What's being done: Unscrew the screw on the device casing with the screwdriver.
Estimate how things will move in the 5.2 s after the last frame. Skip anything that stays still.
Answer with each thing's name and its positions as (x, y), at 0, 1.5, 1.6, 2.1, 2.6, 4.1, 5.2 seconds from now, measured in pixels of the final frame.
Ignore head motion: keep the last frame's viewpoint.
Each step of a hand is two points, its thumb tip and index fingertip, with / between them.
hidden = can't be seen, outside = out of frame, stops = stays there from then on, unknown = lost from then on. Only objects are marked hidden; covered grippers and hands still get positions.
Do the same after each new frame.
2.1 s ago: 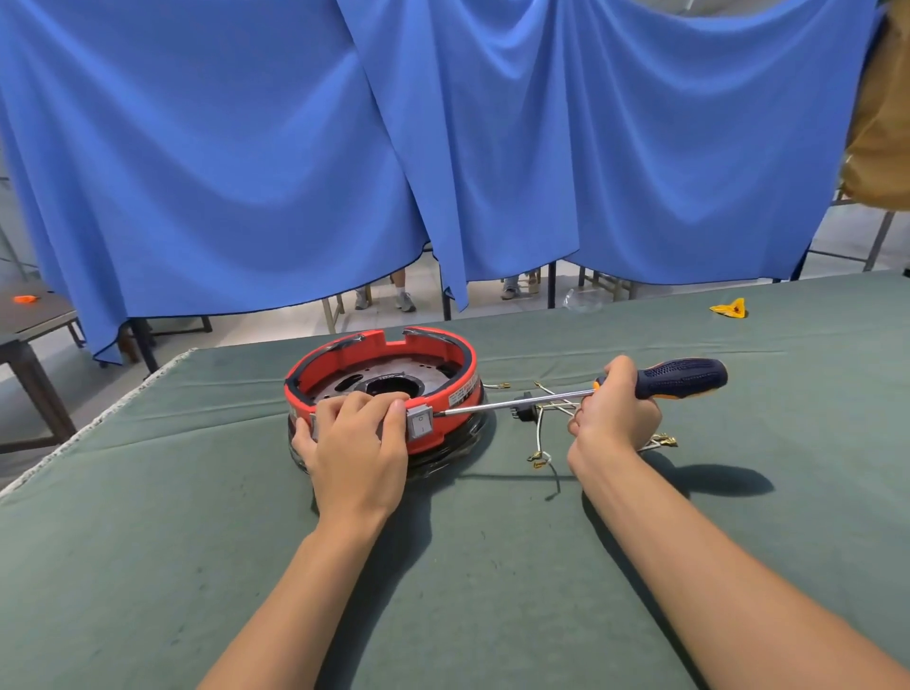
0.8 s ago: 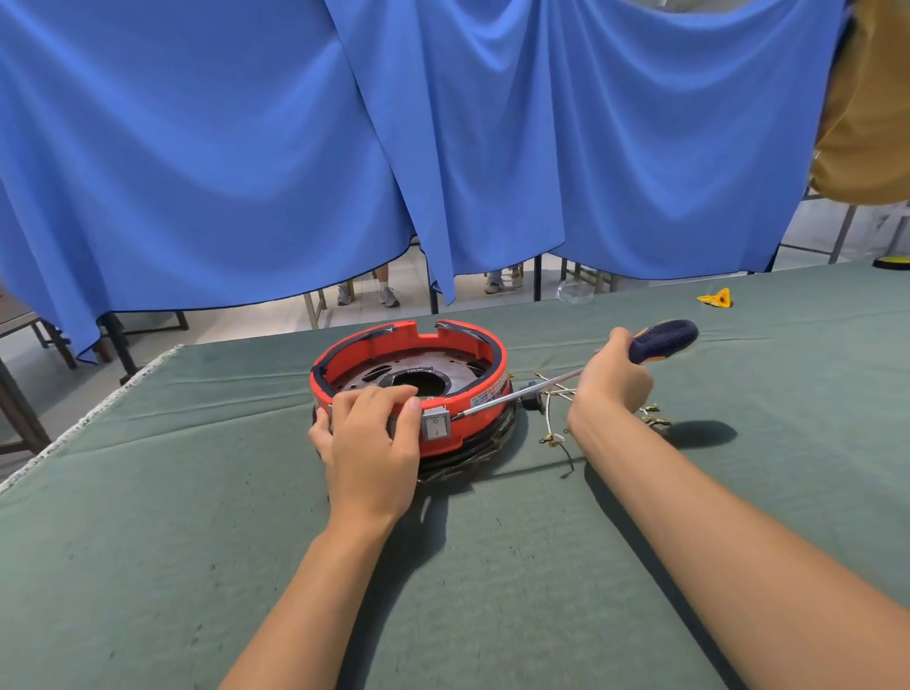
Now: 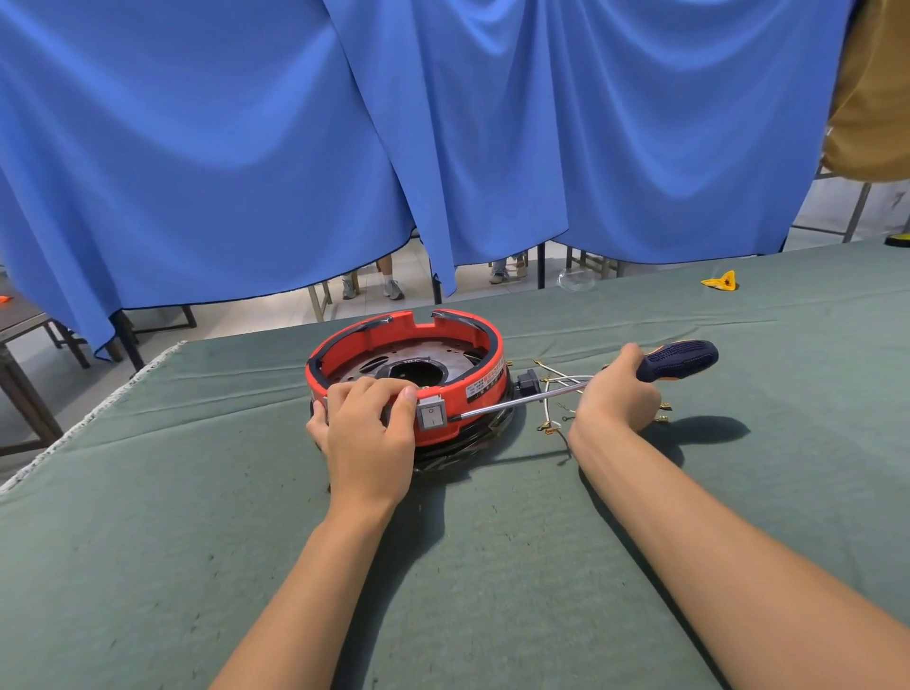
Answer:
dark blue and orange screwdriver: (620, 376) (591, 361) (605, 364) (589, 366) (562, 356) (440, 205) (368, 197)
left hand: (405, 383)/(421, 386) (405, 389)/(427, 389) (404, 388)/(421, 382) (403, 387)/(422, 391) (407, 387)/(428, 390) (386, 397)/(388, 383) (390, 395)/(397, 390)
right hand: (634, 352)/(607, 364) (610, 330)/(582, 350) (624, 336)/(594, 355) (614, 340)/(584, 358) (578, 328)/(558, 351) (409, 195)/(450, 223) (349, 184)/(367, 204)

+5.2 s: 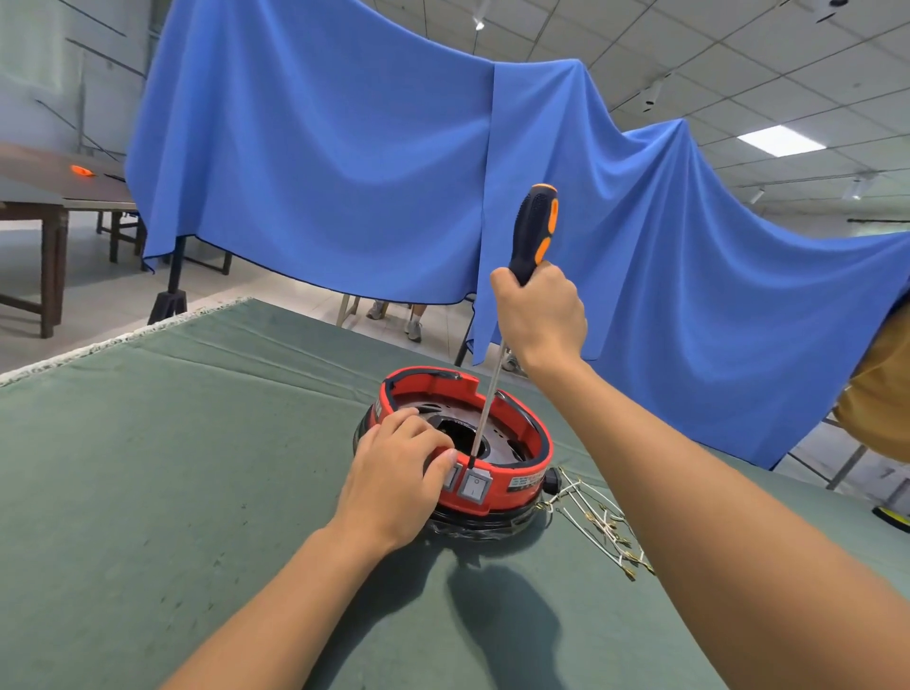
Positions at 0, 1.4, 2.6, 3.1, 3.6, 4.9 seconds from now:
dark blue and orange screwdriver: (518, 287) (603, 364) (620, 467) (632, 472) (636, 485) (619, 375)
round red and black device casing: (458, 450) (458, 452) (471, 451) (471, 451) (478, 451) (482, 430)
small grey square button: (475, 485) (448, 550) (545, 420) (582, 460) (594, 511) hidden
left hand: (450, 440)/(452, 438) (457, 469)/(458, 470) (573, 436)/(560, 399) (529, 437)/(538, 409) (471, 461)/(474, 441) (482, 465)/(474, 424)
right hand: (507, 271)/(516, 292) (582, 339)/(591, 375) (579, 411)/(592, 429) (576, 456)/(586, 471) (599, 476)/(611, 500) (605, 345)/(632, 395)

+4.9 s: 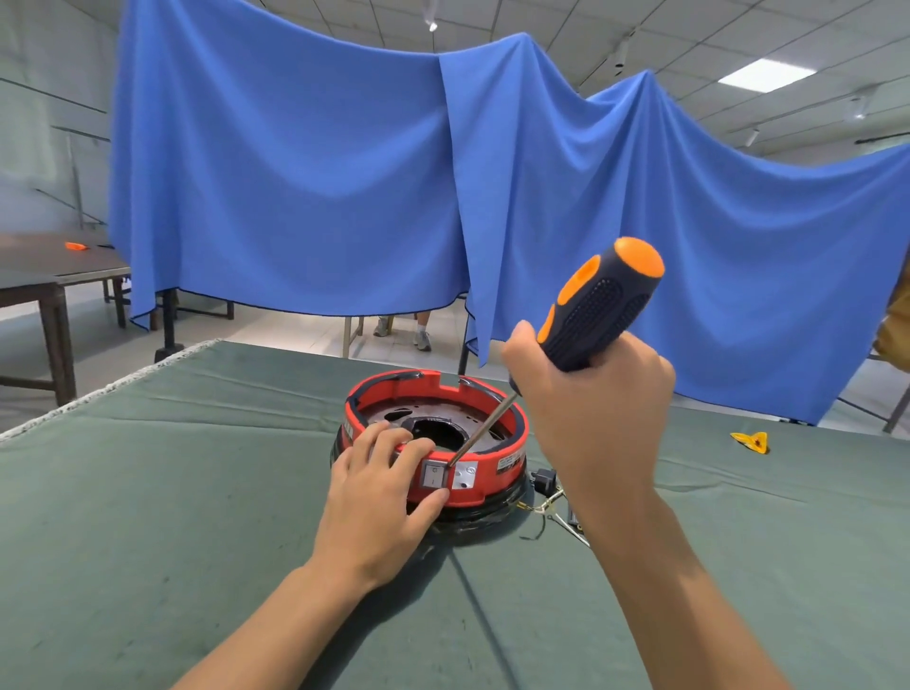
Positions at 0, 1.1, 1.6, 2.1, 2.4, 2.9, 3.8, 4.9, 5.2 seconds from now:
dark blue and orange screwdriver: (547, 363) (521, 293) (488, 273) (503, 274) (514, 291) (509, 295) (444, 294) (648, 484) (638, 497)
round red and black device casing: (434, 447) (418, 451) (404, 447) (403, 445) (401, 449) (402, 450) (394, 447) (415, 450) (418, 451)
left hand: (446, 484)/(434, 439) (450, 485)/(428, 431) (444, 486)/(424, 441) (441, 485)/(424, 440) (443, 494)/(425, 438) (438, 498)/(423, 438) (435, 494)/(421, 440) (442, 506)/(433, 443) (439, 504)/(429, 442)
right hand: (525, 329)/(566, 384) (501, 278)/(522, 308) (475, 256)/(489, 283) (484, 257)/(499, 286) (494, 271)/(522, 305) (489, 276)/(512, 317) (433, 283)/(449, 299) (677, 456)/(646, 475) (664, 476)/(636, 487)

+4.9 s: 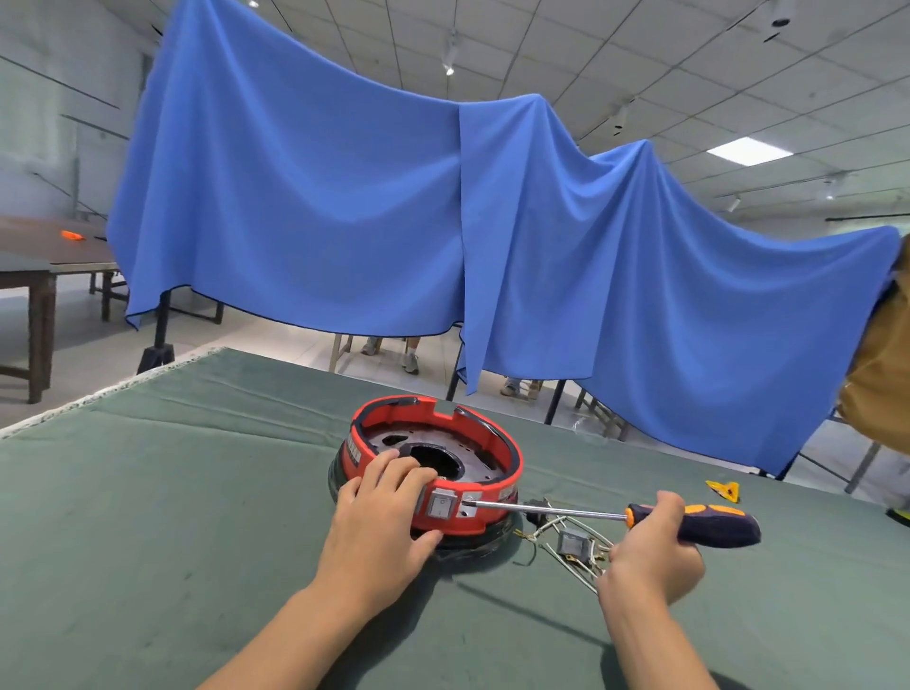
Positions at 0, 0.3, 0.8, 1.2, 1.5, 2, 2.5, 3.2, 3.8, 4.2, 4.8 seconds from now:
dark blue and orange screwdriver: (636, 518) (625, 530) (614, 544) (604, 532) (587, 512) (590, 508) (614, 542) (578, 513) (602, 528) stops
right hand: (663, 495)/(634, 510) (649, 512)/(623, 521) (641, 533)/(611, 537) (630, 518)/(605, 527) (608, 494)/(579, 509) (611, 489)/(583, 508) (654, 527)/(613, 535) (610, 494)/(583, 513) (638, 514)/(602, 527) (637, 521)/(593, 536) (636, 517)/(600, 532)

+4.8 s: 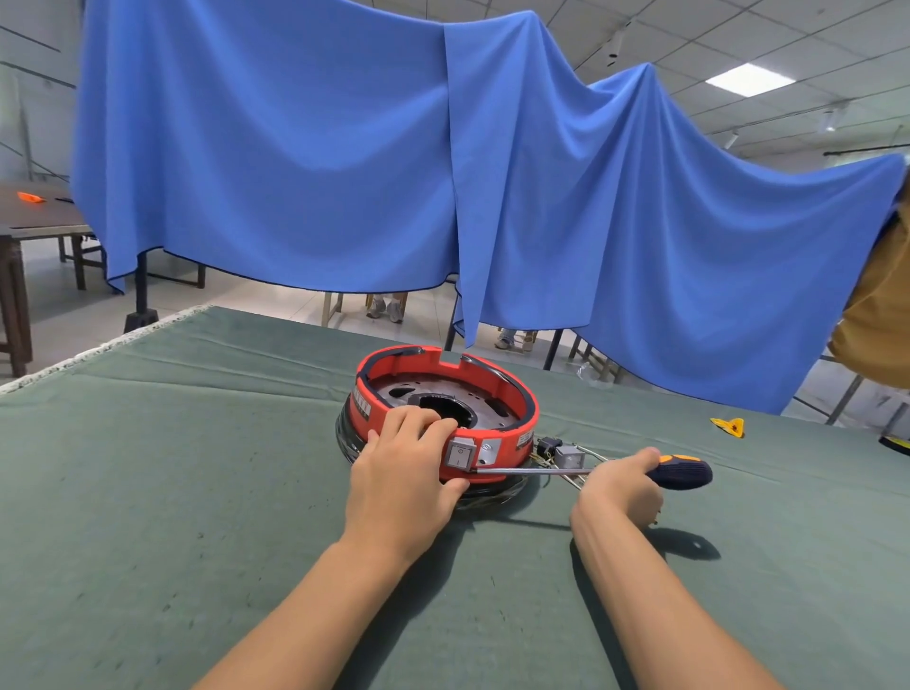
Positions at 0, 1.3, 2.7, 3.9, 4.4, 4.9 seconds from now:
dark blue and orange screwdriver: (614, 471) (593, 461) (604, 463) (631, 475) (580, 451) (616, 467)
left hand: (470, 474)/(456, 412) (468, 476)/(459, 417) (467, 494)/(460, 430) (466, 487)/(462, 424) stops
right hand: (656, 455)/(617, 472) (616, 437)/(578, 456) (643, 448)/(609, 466) (675, 463)/(628, 472) (627, 433)/(590, 452) (659, 452)/(613, 462)

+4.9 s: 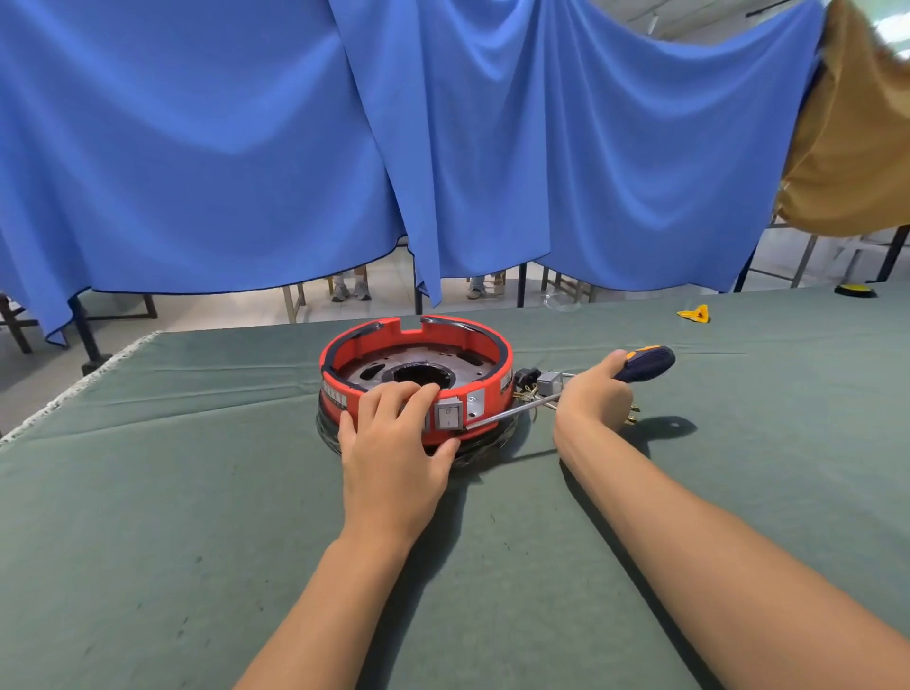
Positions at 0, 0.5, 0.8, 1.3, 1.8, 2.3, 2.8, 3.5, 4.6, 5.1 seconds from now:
dark blue and orange screwdriver: (590, 383) (575, 372) (605, 372) (614, 388) (599, 391) (580, 354) (515, 399) (623, 385) (487, 277) (484, 251)
small grey square button: (449, 414) (449, 414) (449, 414) (449, 414) (460, 419) (449, 411) (460, 418) (579, 386) (566, 384) (566, 384)
left hand: (454, 440)/(435, 383) (455, 442)/(434, 382) (456, 437)/(434, 377) (450, 446)/(439, 388) (459, 442)/(452, 389) (452, 429)/(439, 378) (458, 417)/(451, 384) (419, 437)/(403, 395) (443, 449)/(421, 392) (445, 434)/(408, 374)
right hand: (626, 357)/(587, 379) (611, 343)/(571, 366) (636, 344)/(593, 365) (617, 368)/(606, 377) (596, 379)/(588, 387) (543, 334)/(558, 337) (455, 402)/(475, 418) (567, 363)/(588, 378) (462, 269)/(531, 267) (453, 240)/(528, 255)

